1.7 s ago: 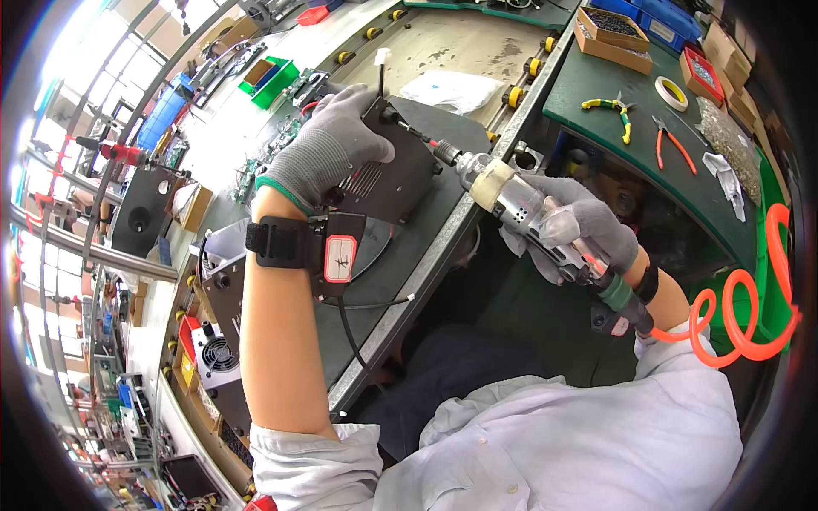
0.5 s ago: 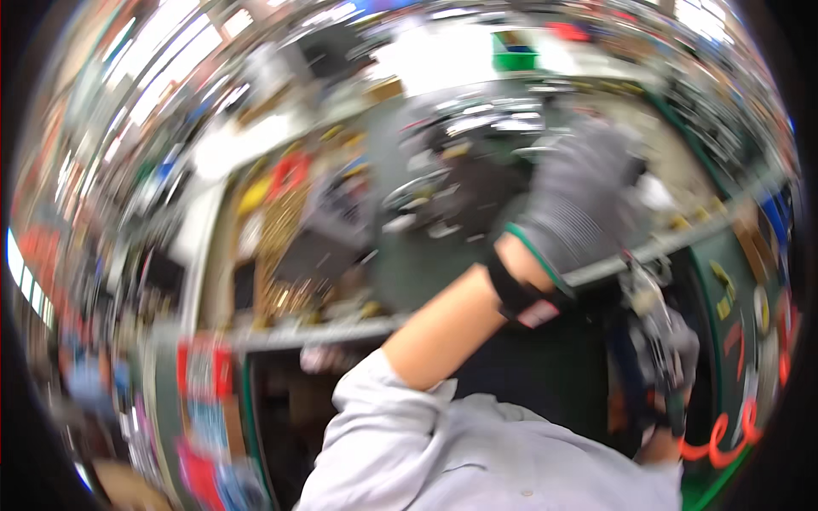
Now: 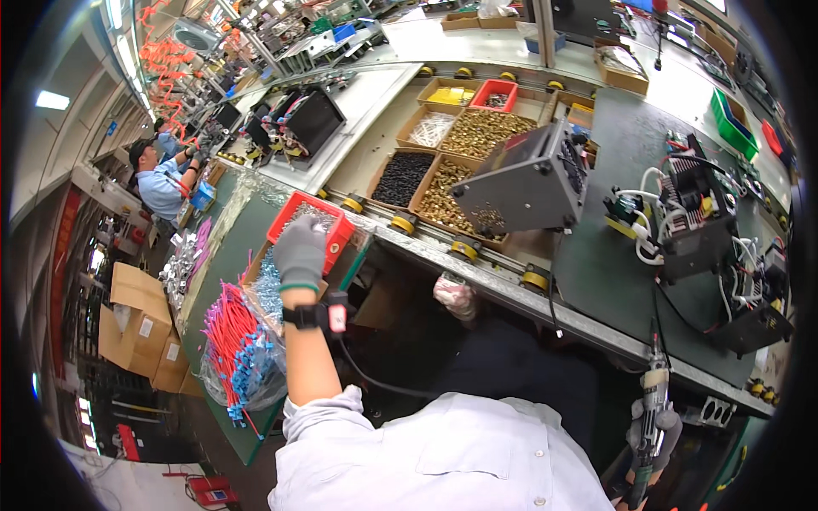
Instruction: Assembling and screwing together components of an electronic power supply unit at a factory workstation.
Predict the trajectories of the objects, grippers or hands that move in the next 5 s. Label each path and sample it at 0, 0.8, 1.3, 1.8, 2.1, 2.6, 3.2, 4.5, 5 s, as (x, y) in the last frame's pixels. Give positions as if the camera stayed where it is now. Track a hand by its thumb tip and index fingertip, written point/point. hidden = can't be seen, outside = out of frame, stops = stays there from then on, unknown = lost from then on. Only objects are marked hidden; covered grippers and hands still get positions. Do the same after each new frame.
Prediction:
pneumatic screwdriver: (652, 415) (659, 405) (653, 429) (652, 457) (665, 466) (698, 454) (693, 439) stops
left hand: (327, 227)/(322, 220) (293, 215)/(295, 215) (280, 198)/(289, 192) (671, 303)/(667, 332) (700, 332)/(694, 341) (748, 315)/(764, 253) (753, 308)/(759, 295) stops
right hand: (661, 412)/(648, 390) (667, 406)/(651, 389) (653, 438)/(639, 392) (637, 490)/(636, 429) (652, 493)/(658, 432) (699, 462)/(701, 426) (695, 445)/(697, 412) stops

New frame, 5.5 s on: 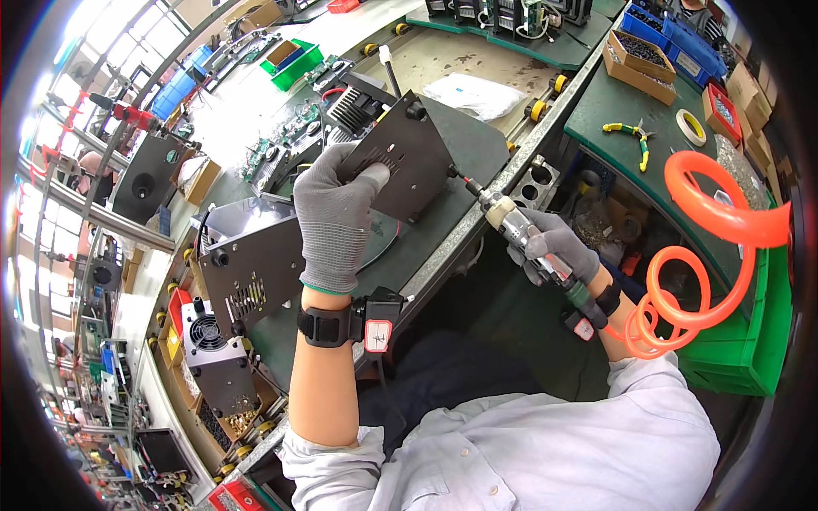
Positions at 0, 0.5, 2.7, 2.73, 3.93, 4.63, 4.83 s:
pneumatic screwdriver: (532, 245) (599, 276) hidden hidden hidden (502, 146) (502, 146)
power supply chassis with circuit boards and wires: (383, 152) (377, 154) (400, 145) (400, 145) (395, 131) (413, 135) (393, 132)
left hand: (376, 170)/(372, 156) (381, 210)/(319, 163) (404, 260)/(396, 209) (381, 231)/(373, 191) (414, 140)/(414, 132) (342, 142)/(358, 138) (400, 100)/(407, 97)
right hand: (533, 250)/(502, 230) (624, 274)/(571, 260) (470, 159)/(436, 137) (468, 157)/(425, 134) (409, 106)/(404, 103) (456, 151)/(444, 160) (487, 106)/(456, 125)

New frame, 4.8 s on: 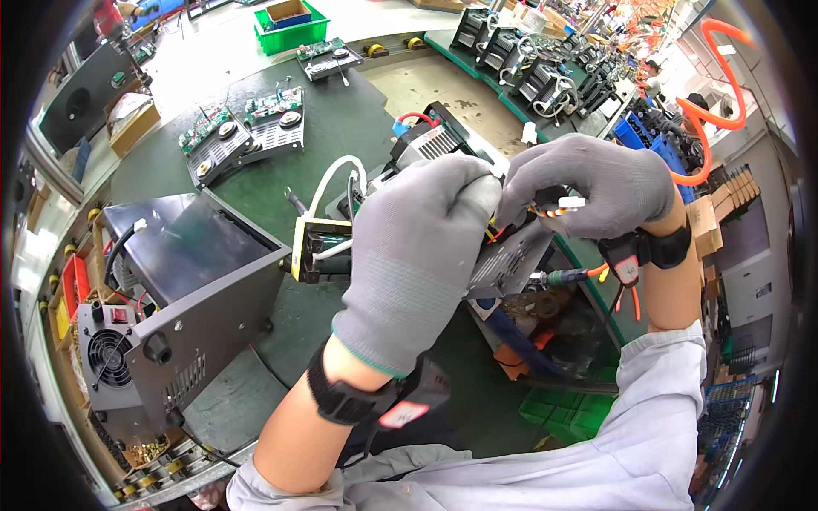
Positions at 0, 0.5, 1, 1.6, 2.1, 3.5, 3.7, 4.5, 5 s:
power supply chassis with circuit boards and wires: (435, 198) (437, 195) (440, 195) (481, 206) (466, 204) (466, 206) (466, 207) (428, 236) (427, 182)
left hand: (487, 180)/(484, 172) (479, 199)/(479, 199) (478, 215)/(465, 213) (486, 191)/(471, 187) (464, 175)/(456, 170) (476, 174)/(459, 172) (468, 173)/(455, 172) (467, 230)/(471, 178) unknown
right hand: (551, 220)/(509, 223) (522, 233)/(510, 229) (526, 213)/(535, 193) (504, 170)/(490, 150) (489, 168)/(481, 166) (494, 160)/(498, 173) (491, 159)/(490, 170) (491, 151)/(505, 153) (485, 108)/(493, 99)

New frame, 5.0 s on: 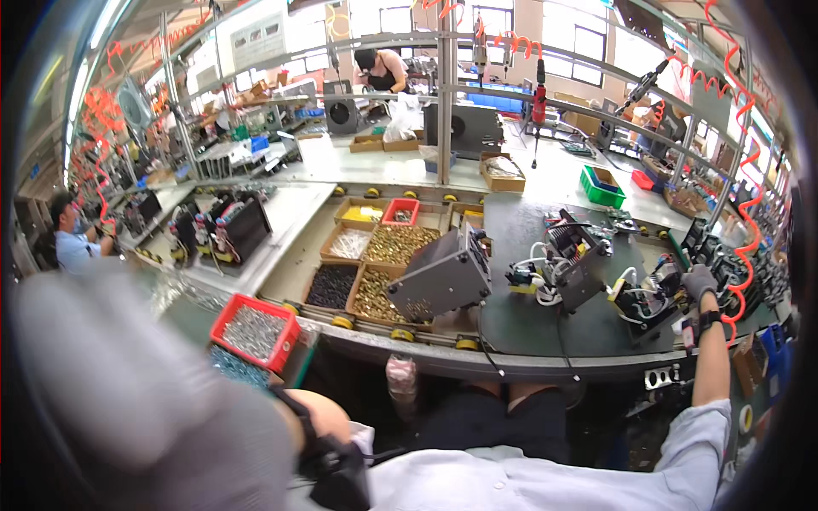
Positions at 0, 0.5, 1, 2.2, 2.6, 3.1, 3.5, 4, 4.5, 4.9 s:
power supply chassis with circuit boards and wires: (652, 300) (649, 296) (657, 276) (657, 254) stops
left hand: (224, 221)/(207, 199) (239, 255)/(222, 242) (383, 313)/(377, 288) (533, 355)/(533, 346) stops
right hand: (685, 277)/(691, 275) (684, 280)/(692, 281) (678, 298)/(685, 297) (687, 309)/(695, 309) (689, 311)/(698, 311) (691, 308)/(699, 312) stops

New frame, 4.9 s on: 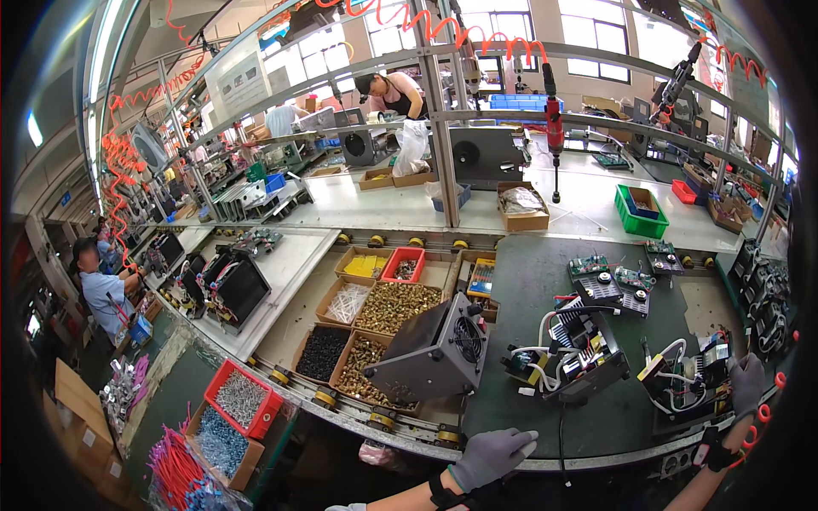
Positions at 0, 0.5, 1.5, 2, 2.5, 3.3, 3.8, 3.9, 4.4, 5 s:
left hand: (532, 444)/(535, 433) (532, 444)/(536, 433) (530, 443)/(533, 433) (531, 443)/(534, 432) (531, 443)/(535, 433) (534, 443)/(537, 432) (535, 443)/(537, 432) (534, 442)/(538, 432) (492, 428)/(494, 414) (432, 373)/(415, 350)
right hand: (736, 363)/(742, 372) (736, 362)/(742, 371) (749, 373)/(755, 367) (744, 378)/(751, 361) (741, 412)/(749, 397) (609, 395)/(625, 353) (594, 382)/(616, 337) (592, 383)/(613, 342) (558, 394)/(594, 367) (603, 390)/(621, 378)

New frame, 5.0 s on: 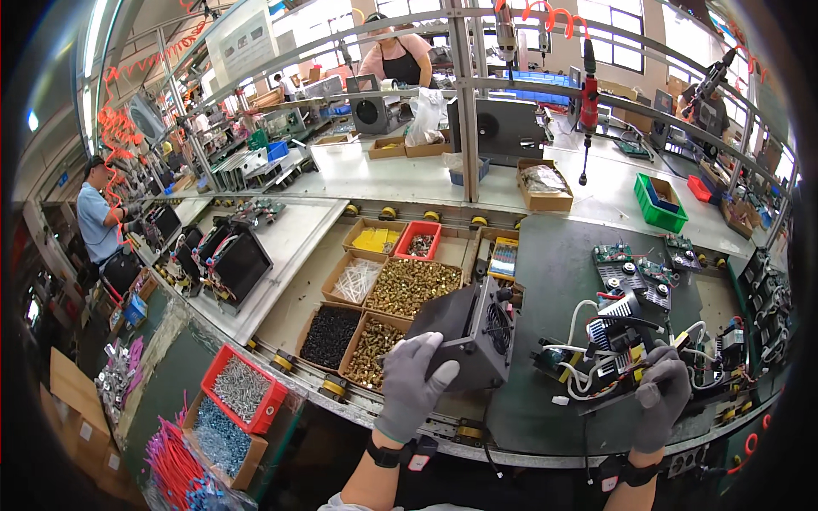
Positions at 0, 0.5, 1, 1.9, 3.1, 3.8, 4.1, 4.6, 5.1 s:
power supply chassis with circuit boards and wires: (607, 358) (636, 343) (643, 348) (632, 385) (631, 388) (637, 393) (637, 390) (654, 389) (627, 387)
left hand: (458, 366)/(438, 339) (437, 359)/(425, 342) (472, 370)/(469, 351) (617, 454)/(624, 433) (581, 447)/(595, 423) (577, 442)/(593, 422) (579, 440)/(595, 421) (560, 445)/(591, 426) (556, 434)/(568, 416)
right hand: (636, 389)/(652, 377) (701, 354)/(693, 361) (710, 363)/(696, 377) (691, 416)/(701, 394) (706, 414)/(685, 432) (704, 424)/(680, 443) (698, 420)/(685, 425) (726, 401)/(728, 378) (650, 424)/(647, 416)

